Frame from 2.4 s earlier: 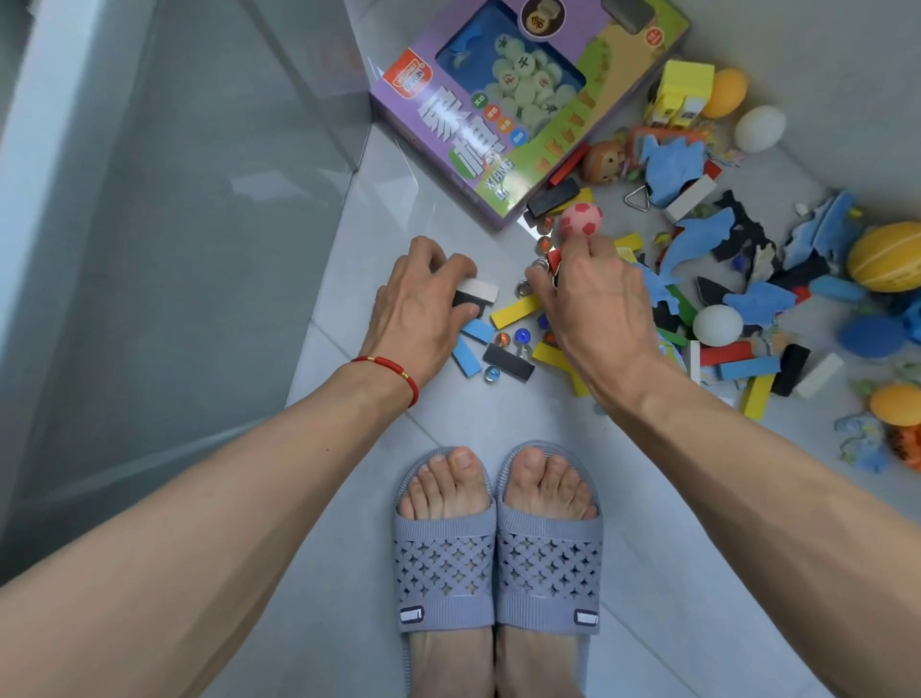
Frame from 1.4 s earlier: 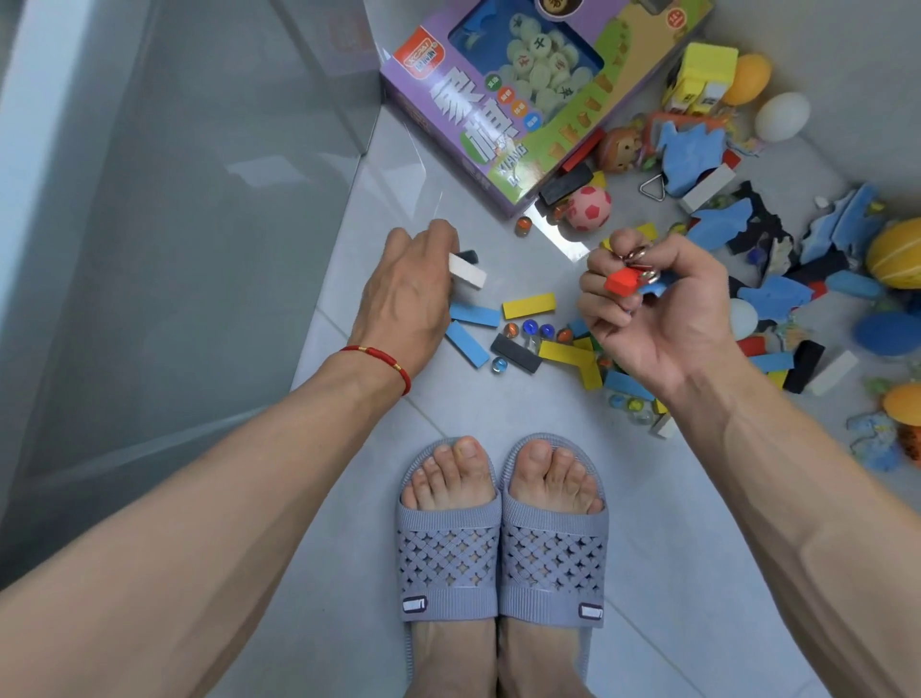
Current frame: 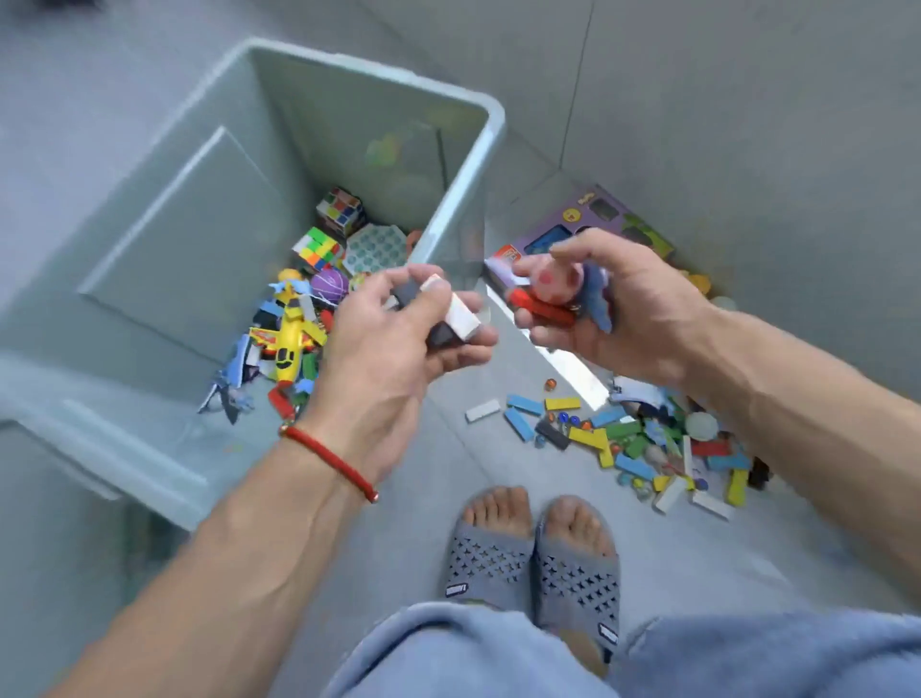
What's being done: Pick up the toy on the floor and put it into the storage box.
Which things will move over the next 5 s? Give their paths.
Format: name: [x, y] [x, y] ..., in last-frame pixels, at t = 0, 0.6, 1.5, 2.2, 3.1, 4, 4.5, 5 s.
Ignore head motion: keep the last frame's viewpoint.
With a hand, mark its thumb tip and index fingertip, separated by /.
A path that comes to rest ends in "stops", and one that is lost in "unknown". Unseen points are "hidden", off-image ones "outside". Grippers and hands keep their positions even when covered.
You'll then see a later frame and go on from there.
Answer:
small pink soccer ball: [557, 279] [276, 404] stops
white block: [482, 410] [482, 410] hidden hidden hidden hidden [502, 436] hidden
light blue block: [520, 423] [520, 423] [521, 428] [476, 429] [473, 425] [498, 433] [515, 438] hidden
black block: [551, 433] [551, 433] [554, 427] hidden hidden hidden [617, 434] [291, 318]
left hand: [436, 287]/[437, 281] [379, 340]/[403, 311] [520, 435]/[520, 411] [467, 438]/[464, 429] [471, 441]/[466, 410] [504, 457]/[506, 441] [510, 442]/[508, 415] [122, 320]/[91, 287]
right hand: [548, 252]/[517, 270] [517, 310]/[517, 321] [552, 436]/[566, 426] [531, 424]/[535, 420] [568, 431]/[565, 423] [608, 398]/[599, 427] [602, 398]/[592, 397] [271, 165]/[286, 169]

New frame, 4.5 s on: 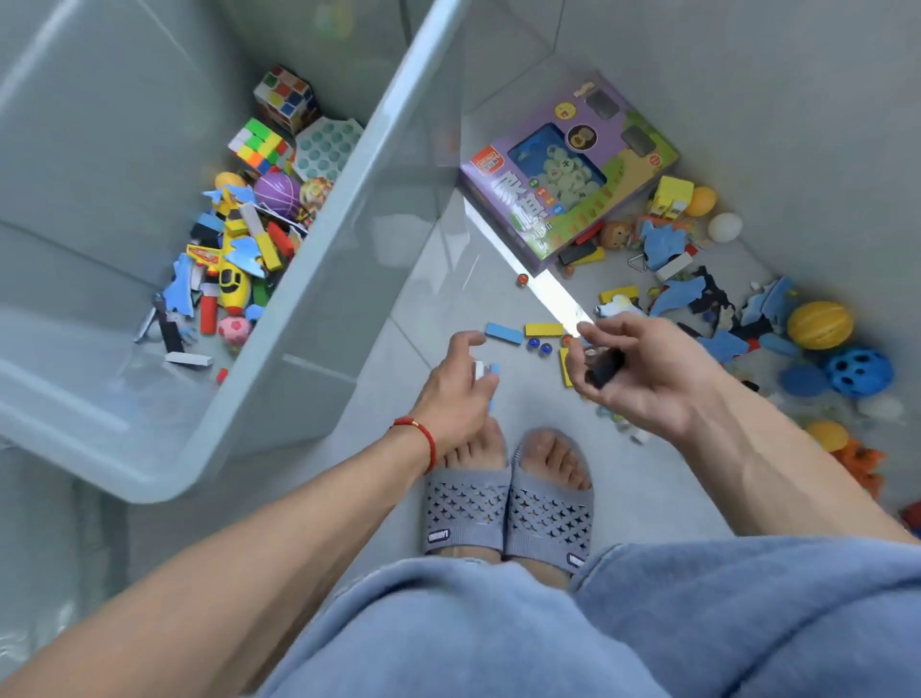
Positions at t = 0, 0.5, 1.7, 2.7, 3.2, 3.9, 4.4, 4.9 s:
black block: [604, 367] [67, 228] hidden hidden hidden hidden hidden hidden
light blue block: [504, 332] [504, 332] [508, 320] [525, 325] [171, 202] hidden hidden hidden
yellow block: [544, 330] [544, 330] [544, 317] [629, 278] [381, 107] hidden hidden hidden
blue marble: [532, 344] [532, 344] hidden [632, 256] [317, 61] hidden hidden hidden
white block: [688, 426] [688, 426] [688, 426] [688, 426] hidden hidden hidden [547, 377]
left hand: [487, 375]/[486, 346] outside [510, 328]/[505, 311] [524, 309]/[541, 312] [163, 141]/[179, 147] [561, 418]/[570, 396] [600, 385]/[608, 383] [563, 337]/[579, 355]
right hand: [591, 328]/[579, 327] outside [537, 325]/[536, 310] [629, 258]/[620, 272] [328, 64]/[309, 113] [677, 404]/[675, 403] [654, 408]/[677, 400] [617, 328]/[623, 304]

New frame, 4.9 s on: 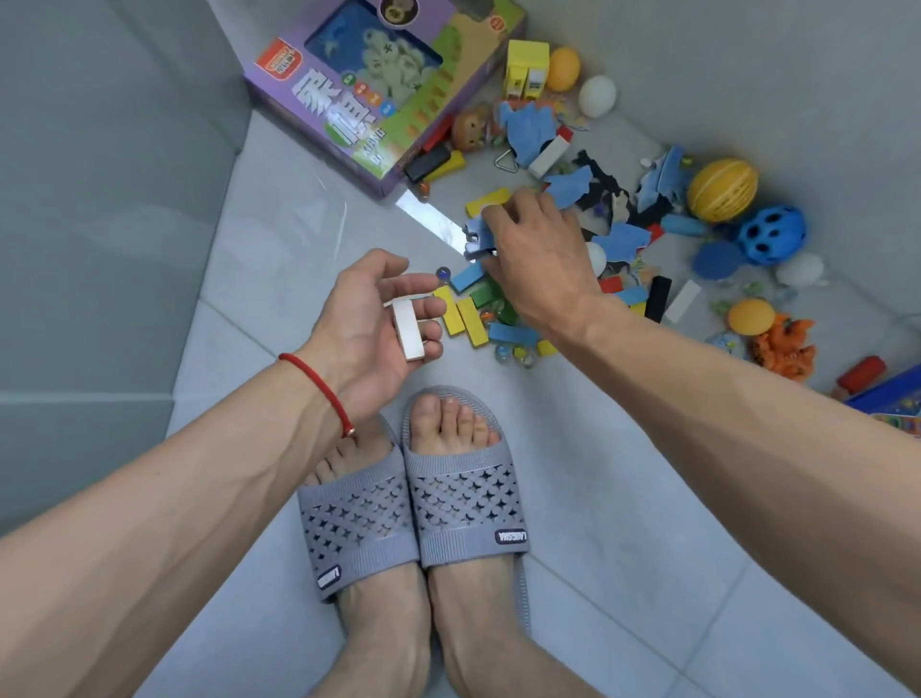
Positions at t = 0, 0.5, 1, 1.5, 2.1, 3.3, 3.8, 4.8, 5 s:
white block: [407, 328] [418, 302] hidden hidden hidden hidden hidden hidden hidden
blue sea animal cutout: [481, 236] [488, 212] [364, 338] [369, 344] [298, 417] [353, 412] [359, 423] hidden hidden
dolphin cutout with dark back: [568, 187] [568, 187] [545, 206] [360, 271] [295, 372] [352, 363] [355, 373] hidden hidden
bunch of glass marbles: [515, 354] [515, 354] [515, 354] [515, 354] hidden [488, 355] [531, 338] hidden hidden
left hand: [412, 270]/[440, 289] [426, 241]/[447, 263] [368, 302]/[385, 283] [378, 244]/[396, 261] [313, 338]/[322, 337] [367, 333]/[380, 334] [375, 340]/[388, 342] unknown
right hand: [498, 249]/[499, 218] [491, 230]/[505, 205] [562, 216]/[556, 171] [380, 269]/[358, 284] [417, 292]/[396, 306] [495, 357]/[509, 354] [535, 342]/[534, 360] unknown

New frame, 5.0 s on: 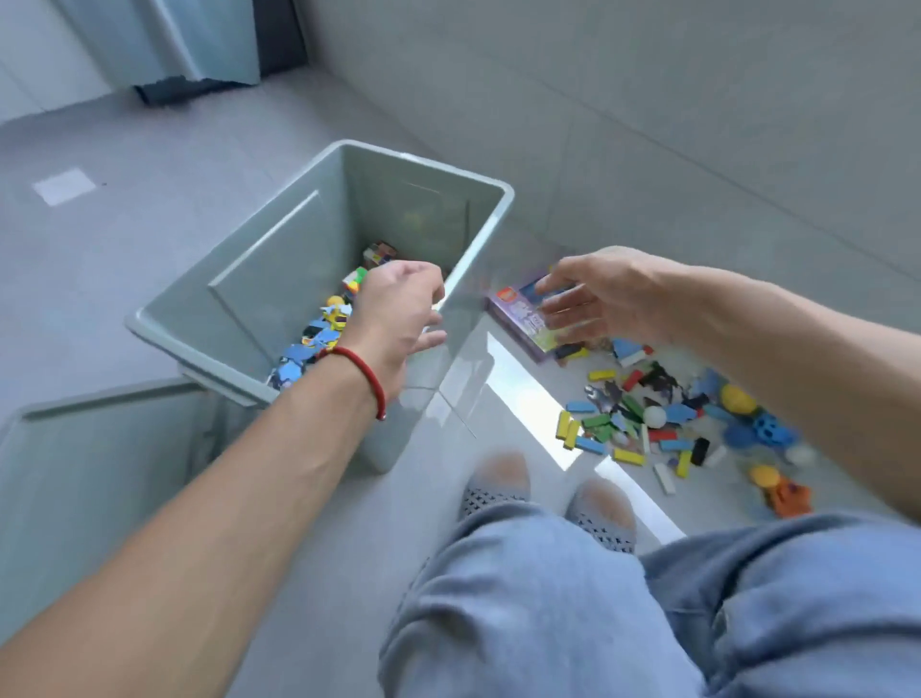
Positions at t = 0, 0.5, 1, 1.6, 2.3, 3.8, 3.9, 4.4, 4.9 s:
orange tiger figure: [789, 498] [791, 498] [794, 497] [715, 477] [663, 512] stops
small yellow-green marble: hidden hidden hidden [835, 510] [818, 538] hidden hidden hidden hidden
blue marble: hidden hidden hidden [836, 458] [836, 458] [836, 458] [836, 458] [894, 462] [822, 442]
left hand: [438, 293]/[449, 279] [597, 394]/[608, 397] [630, 429]/[642, 426] [725, 469]/[723, 467] [687, 497]/[693, 500] [676, 477]/[692, 499] stops
right hand: [550, 283]/[541, 299] [741, 469]/[738, 489] [791, 495]/[825, 508] [708, 483]/[722, 465] [823, 546]/[832, 550] outside/[919, 545] outside outside/[910, 530] [839, 539]/[885, 544]

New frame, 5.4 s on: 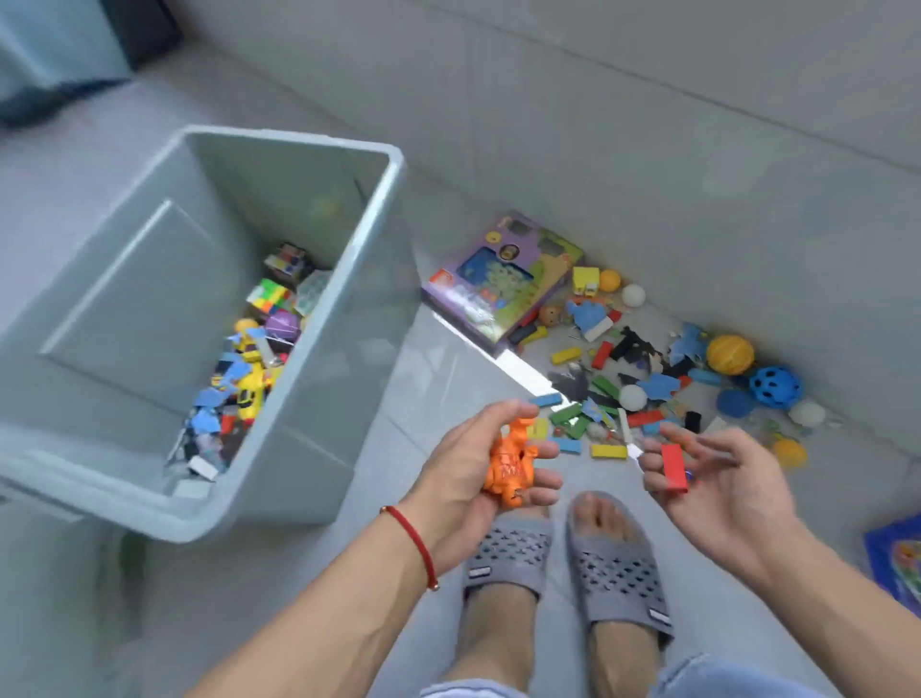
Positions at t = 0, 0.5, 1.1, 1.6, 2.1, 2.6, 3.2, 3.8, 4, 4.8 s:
orange tiger figure: [511, 463] outside hidden hidden hidden hidden hidden [221, 401] [221, 401] hidden
small blue fish cutout: [751, 472] [751, 472] [751, 472] [720, 471] [668, 497] [679, 479] [633, 469] [92, 381] hidden hidden
orange ping-pong ball: [787, 452] [787, 452] [787, 452] [787, 452] [779, 450] [658, 473] [602, 481] [60, 346] hidden hidden
blue ball with holes: [774, 386] [774, 386] [774, 386] [774, 386] [774, 386] [774, 386] [883, 429] [192, 223] hidden hidden
left hand: [530, 405]/[543, 419] outside [604, 424]/[619, 419] [670, 463]/[666, 450] [657, 465]/[679, 477] [684, 449]/[690, 456] [628, 467]/[643, 447] [16, 255]/[12, 264] [179, 313]/[172, 265] [556, 444]/[534, 393]
right hand: [683, 440]/[655, 432] [146, 296]/[178, 315] [795, 516]/[800, 519] [728, 467]/[742, 472] [766, 453]/[795, 436] [747, 407]/[740, 400] [864, 420]/[910, 421] [218, 173]/[258, 201] [408, 300]/[417, 320] [598, 436]/[598, 401]

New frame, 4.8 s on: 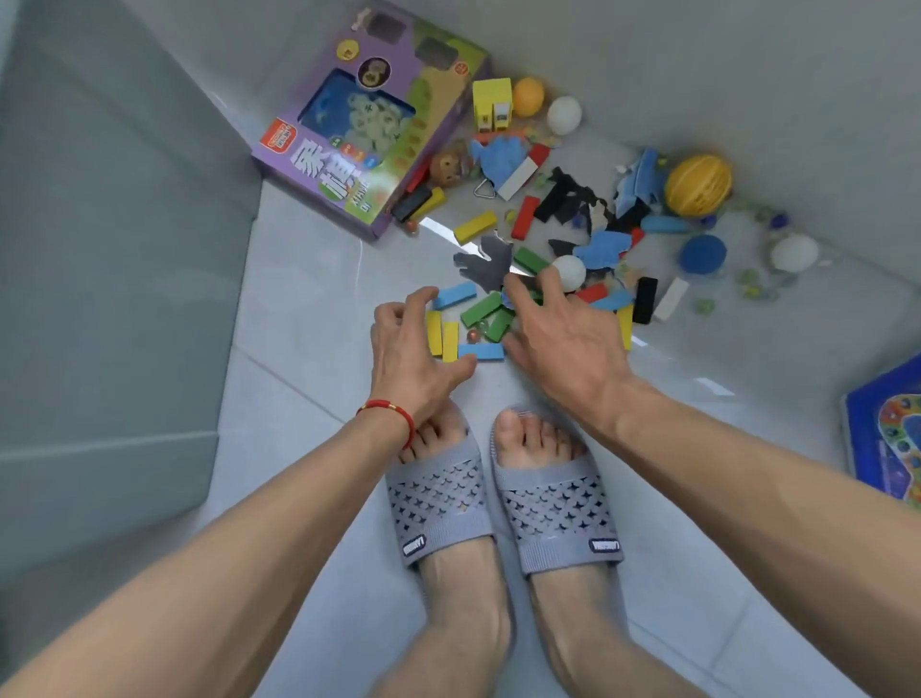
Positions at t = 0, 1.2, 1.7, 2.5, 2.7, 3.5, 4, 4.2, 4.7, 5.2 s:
pair of yellow blocks: [442, 337] [438, 334] [407, 387] hidden hidden hidden hidden hidden hidden hidden
bunch of green and white blocks and small toys: [525, 298] [654, 340] [626, 392] hidden hidden hidden hidden hidden hidden hidden
light blue block: [481, 351] [481, 351] [481, 351] [481, 351] [481, 351] [475, 358] [469, 352] [465, 345] [464, 331] [466, 320]
yellow block: [547, 353] [547, 353] [547, 353] [547, 353] [547, 353] [541, 340] [585, 340] [594, 341] [536, 353] [580, 326]
white block: [597, 364] [597, 364] [597, 364] [597, 364] [586, 363] [544, 361] [594, 346] [608, 332] [534, 339] [595, 326]
green block: hidden [496, 331] [496, 331] [496, 331] [496, 331] [496, 331] [496, 331] [496, 331] [514, 347] [572, 345]
left hand: [473, 356]/[438, 291] [460, 343]/[436, 344] [422, 374]/[410, 361] outside [358, 371]/[357, 307] [465, 366]/[467, 340] [462, 364]/[463, 337] [458, 357]/[460, 333] [481, 331]/[467, 315] [465, 326]/[464, 316]
right hand: [527, 336]/[525, 287] [678, 305]/[640, 316] [628, 331]/[602, 365] [59, 215]/[118, 257] [582, 334]/[582, 333] [556, 365]/[554, 358] [591, 362]/[587, 331] [577, 340]/[582, 331] [510, 343]/[536, 341] [567, 339]/[555, 311]

